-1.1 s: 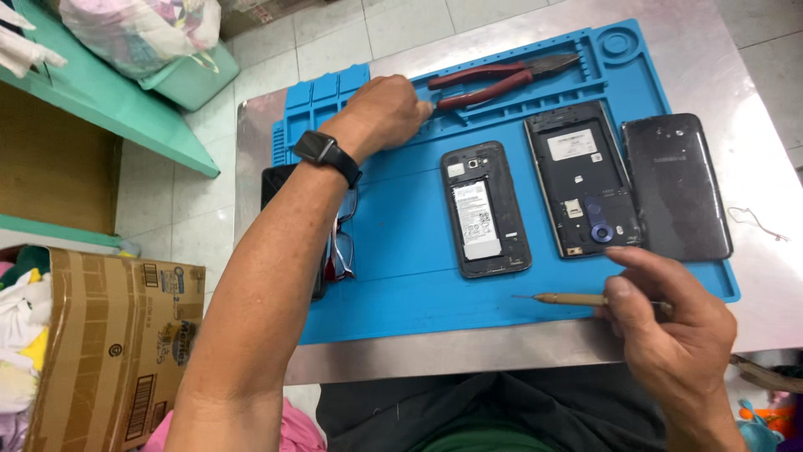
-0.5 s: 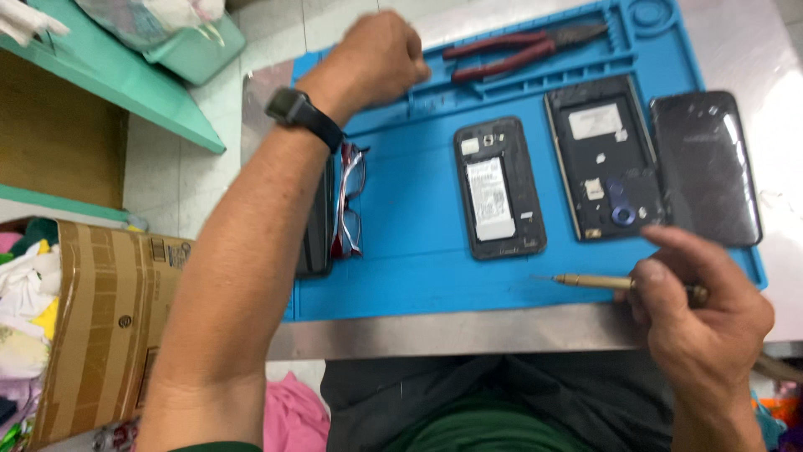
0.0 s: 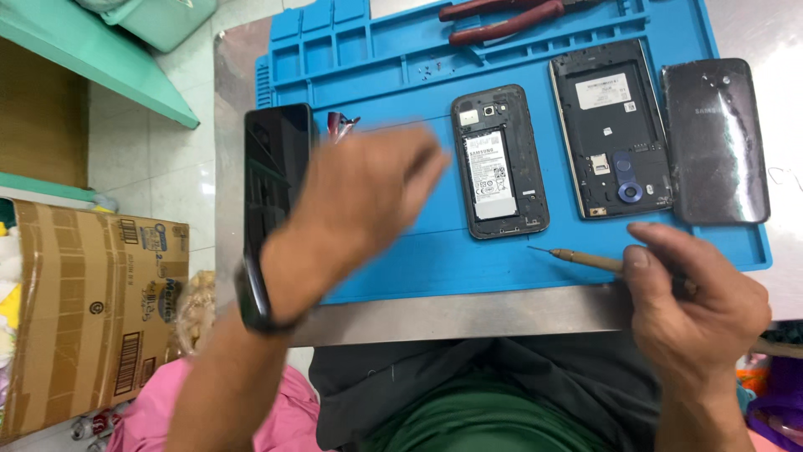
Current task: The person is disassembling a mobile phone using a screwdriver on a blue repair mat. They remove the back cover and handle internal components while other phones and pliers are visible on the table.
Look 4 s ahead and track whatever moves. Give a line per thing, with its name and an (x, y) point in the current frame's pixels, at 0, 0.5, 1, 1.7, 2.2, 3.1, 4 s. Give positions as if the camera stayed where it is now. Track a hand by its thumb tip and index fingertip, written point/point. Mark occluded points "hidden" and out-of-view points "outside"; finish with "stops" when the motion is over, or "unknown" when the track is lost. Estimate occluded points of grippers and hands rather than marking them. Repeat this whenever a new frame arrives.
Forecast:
gold precision screwdriver: (610, 264) (539, 272) (483, 242) (419, 208) hidden hidden (404, 201)
open phone with white battery: (499, 162) (499, 162) (499, 162) (499, 162) (499, 162) (474, 149) (482, 175)
left hand: (446, 159)/(426, 168) (455, 260)/(453, 252) (487, 334)/(501, 310) (394, 193)/(405, 206) (543, 138)/(482, 71) (503, 151)/(471, 65) (329, 204)/(320, 183)
right hand: (636, 245)/(641, 227) (539, 292)/(543, 278) (504, 360)/(502, 339) (515, 229)/(519, 230) (518, 247)/(525, 260) (458, 239)/(490, 184) (498, 210)/(500, 184)

